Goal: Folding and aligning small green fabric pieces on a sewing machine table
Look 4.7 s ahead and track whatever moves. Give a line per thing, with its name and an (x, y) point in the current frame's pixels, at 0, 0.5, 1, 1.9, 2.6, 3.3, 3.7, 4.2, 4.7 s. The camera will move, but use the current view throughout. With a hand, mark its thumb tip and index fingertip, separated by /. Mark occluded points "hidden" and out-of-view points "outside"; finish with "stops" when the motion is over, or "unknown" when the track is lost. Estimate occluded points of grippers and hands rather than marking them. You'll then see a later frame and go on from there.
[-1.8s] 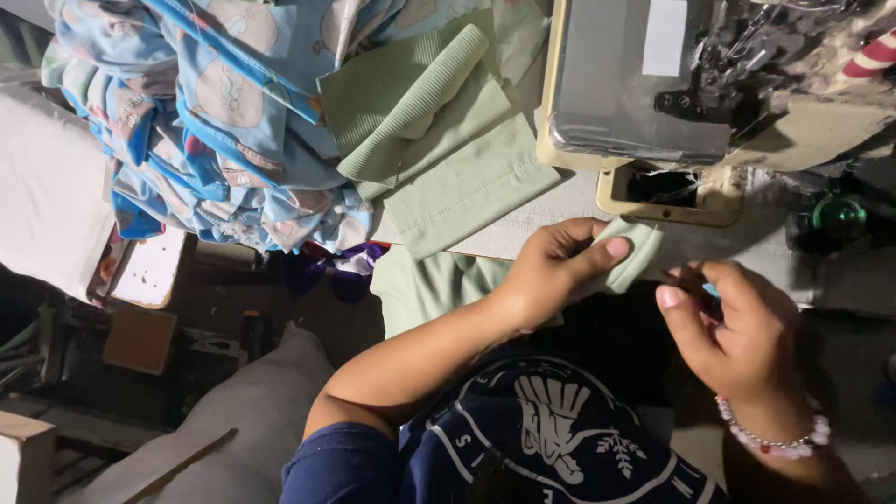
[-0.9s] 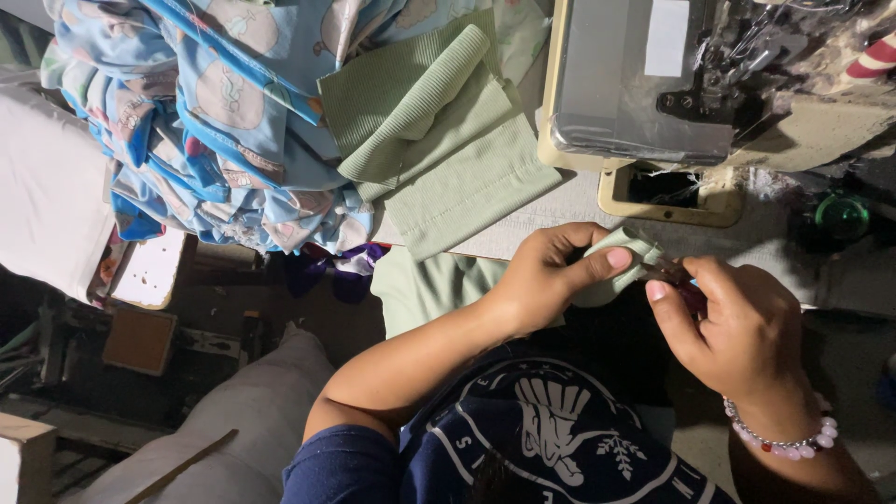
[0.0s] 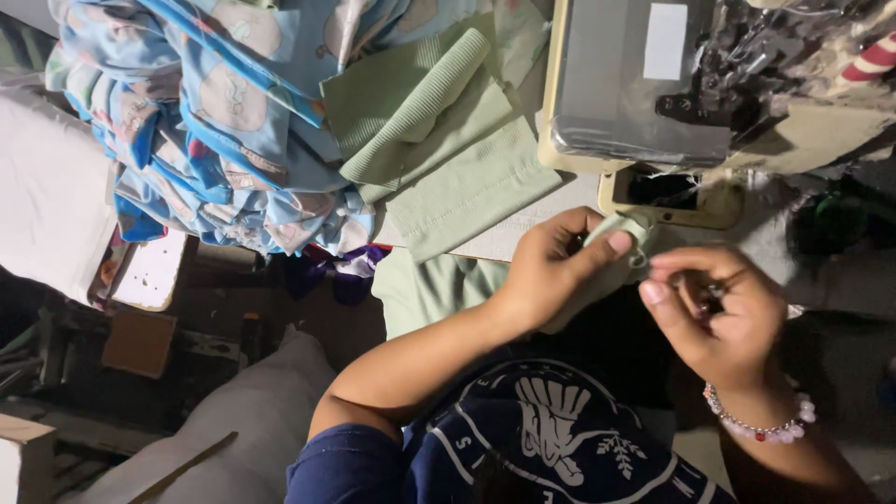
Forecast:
light green ribbed fabric piece: (616, 258) (606, 262) (605, 262) (588, 294) (588, 302) (646, 266) (659, 282) (627, 243) (626, 246)
pink and blue thread snips: (706, 295) (697, 278) (697, 276) (663, 342) (671, 322) (761, 251) (785, 266) (691, 281) (674, 289)
left hand: (625, 239)/(612, 251) (618, 239)/(601, 257) (616, 239)/(594, 257) (638, 260)/(619, 279) (636, 259)/(608, 279) (614, 310)/(592, 295) (605, 314)/(592, 304) (614, 247)/(592, 273) (614, 252)/(597, 280)
right hand: (651, 281)/(659, 265) (653, 262)/(649, 262) (652, 262)/(646, 259) (631, 316)/(620, 322) (668, 281)/(674, 290) (719, 239)/(722, 239) (737, 255)/(733, 243) (662, 284)/(688, 265) (652, 284)/(671, 270)

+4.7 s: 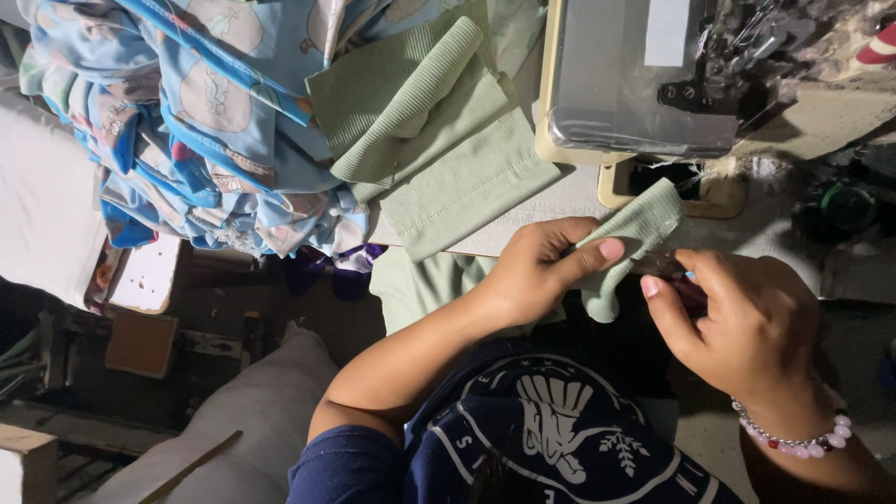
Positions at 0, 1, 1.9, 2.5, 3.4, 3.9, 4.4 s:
light green ribbed fabric piece: (630, 239) (637, 227) (621, 282) (622, 271) (617, 257) (616, 262) (624, 284)
pink and blue thread snips: (679, 281) (684, 292) (668, 304) (701, 301) (653, 291) (653, 294) (666, 317)
left hand: (617, 246)/(600, 275) (625, 244)/(604, 273) (635, 272)/(611, 281) (636, 291)/(623, 289) (608, 252)/(591, 275) (615, 255)/(601, 279) (637, 265)/(619, 289)
right hand: (656, 277)/(676, 262) (641, 266)/(651, 246) (661, 281)/(665, 285) (701, 271)/(708, 237) (635, 289)/(654, 281) (629, 290)/(650, 278) (636, 308)/(657, 303)

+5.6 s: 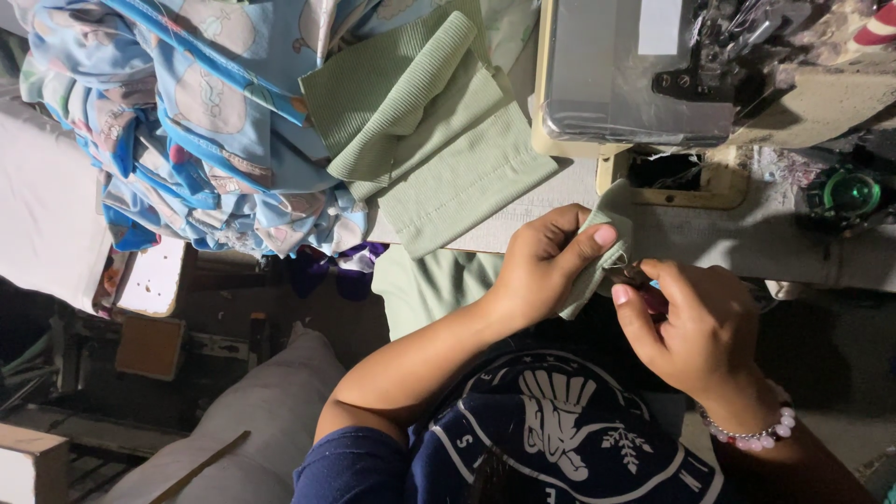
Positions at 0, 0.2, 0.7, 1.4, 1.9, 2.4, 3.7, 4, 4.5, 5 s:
light green ribbed fabric piece: (602, 249) (602, 260) (627, 280) (624, 258) (624, 273) (600, 262) (600, 262) (613, 281) (616, 249) (615, 261)
pink and blue thread snips: (638, 284) (637, 282) (659, 308) (687, 288) (736, 264) (645, 285) (642, 283) (647, 291) (655, 304) (692, 316)
left hand: (609, 230)/(602, 248) (613, 233)/(606, 250) (643, 256)/(621, 274) (627, 243)/(606, 261) (624, 285)/(622, 268) (612, 247)/(617, 238) (609, 245)/(612, 244) (625, 253)/(625, 256) (616, 246)/(606, 238) (619, 246)/(614, 248)
right hand: (622, 289)/(639, 273) (622, 287)/(638, 270) (638, 314)/(659, 305) (653, 273)/(646, 285) (671, 267)/(685, 224) (632, 289)/(652, 274) (629, 288)/(648, 271) (631, 312)/(665, 343) (636, 270)/(630, 275) (648, 294)/(649, 287)

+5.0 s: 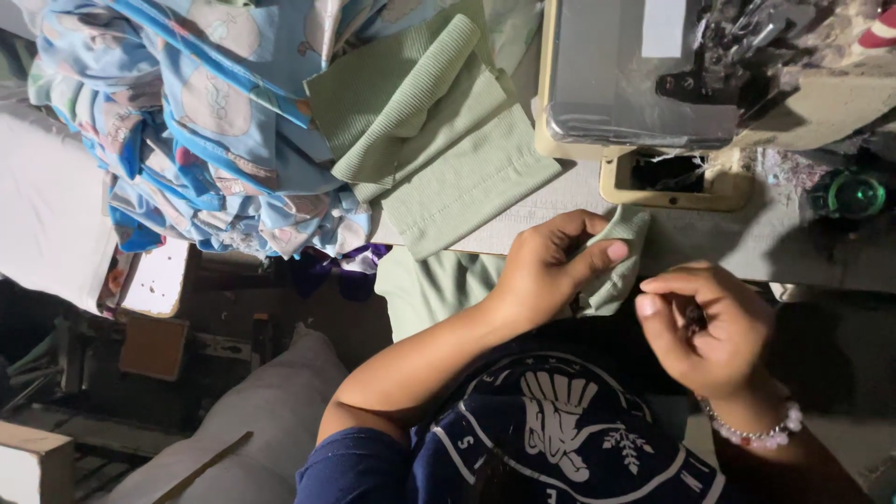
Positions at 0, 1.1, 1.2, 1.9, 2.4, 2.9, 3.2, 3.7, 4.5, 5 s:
light green ribbed fabric piece: (616, 262) (616, 238) (617, 236) (612, 236) (606, 234) (605, 233) (605, 238) (607, 236) (611, 280) (595, 265)
pink and blue thread snips: (693, 316) (658, 283) (650, 294) (647, 291) (644, 289) (642, 289) (653, 272) (645, 272) (682, 319) (665, 291)
left hand: (621, 246)/(615, 249) (619, 247)/(604, 244) (619, 246)/(605, 241) (616, 246)/(600, 240) (608, 241)/(597, 241) (607, 235)/(599, 239) (606, 239)/(592, 241) (610, 240)/(596, 240) (614, 298)/(625, 239) (612, 277)/(600, 211)
right hand: (650, 294)/(650, 287) (623, 288)/(621, 286) (611, 292)/(611, 284) (615, 285)/(608, 281) (608, 281)/(601, 271) (605, 278)/(606, 270) (620, 283)/(614, 282) (606, 283)/(605, 284) (646, 325)/(633, 331) (606, 289)/(635, 255)

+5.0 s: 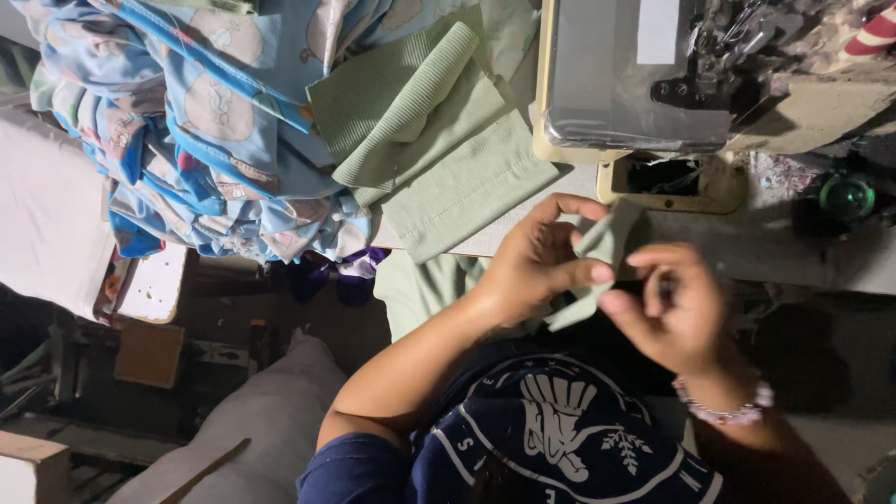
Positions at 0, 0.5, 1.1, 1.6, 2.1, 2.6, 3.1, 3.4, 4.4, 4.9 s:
light green ribbed fabric piece: (599, 263) (616, 360) (429, 336) (392, 282) stops
light green ribbed fabric piece: (470, 186) (470, 186) (470, 186) (473, 158) (538, 250) (574, 243) (576, 228) (576, 229) (587, 249) (580, 248)
pink and blue thread snips: (666, 291) (709, 320) (538, 324) (574, 308) (639, 232) (725, 213) (656, 252) (631, 246) (677, 246) (659, 249)
left hand: (614, 277)/(601, 213) (526, 301)/(538, 269) (411, 370)/(419, 346) (465, 220)/(454, 203) (484, 263)/(489, 265) (601, 218)/(583, 230) (594, 197)/(545, 223) (589, 202)/(561, 229) (593, 243)/(589, 238) (608, 210)/(587, 236)
right hand: (608, 290)/(636, 256) (662, 340)/(663, 303) (539, 332)/(528, 324) (550, 309)/(545, 288) (575, 248)/(606, 237) (651, 224)/(664, 174) (630, 252)/(640, 231) (610, 245)/(624, 228) (620, 249)/(615, 238) (637, 248)/(648, 227)

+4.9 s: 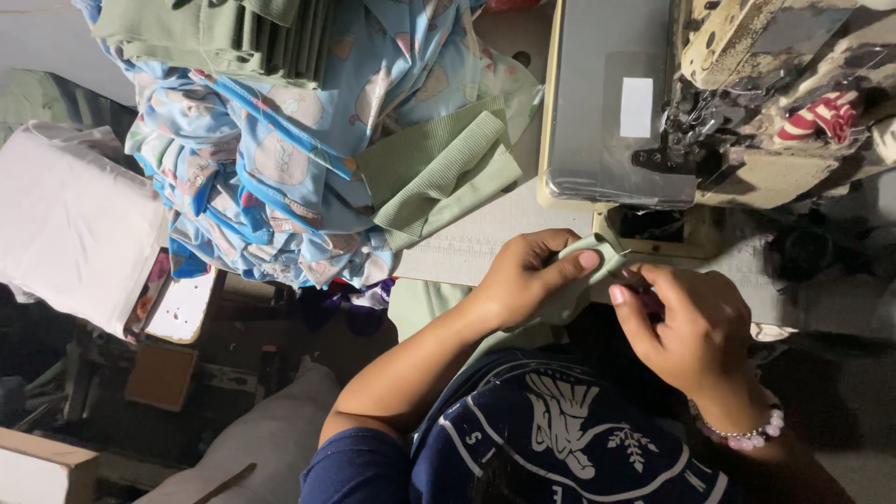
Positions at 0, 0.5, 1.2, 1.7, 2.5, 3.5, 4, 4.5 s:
light green ribbed fabric piece: (571, 287) (568, 287) (572, 296) (591, 281) (605, 281) (602, 276) (601, 268) (600, 269)
pink and blue thread snips: (640, 290) (634, 287) (639, 314) (642, 309) (647, 302) (647, 292) (646, 286) (639, 288)
left hand: (594, 256)/(578, 277) (591, 260)/(581, 277) (602, 271)/(599, 282) (597, 241)/(590, 243) (604, 274)/(601, 274) (602, 278)/(593, 286) (596, 263)/(591, 279) (595, 264)/(585, 282)
right hand: (621, 289)/(631, 271) (618, 285)/(630, 272) (613, 302)/(630, 292) (634, 390)/(660, 379) (620, 294)/(617, 297) (654, 256)/(654, 257) (624, 291)/(642, 274) (626, 288)/(638, 272)

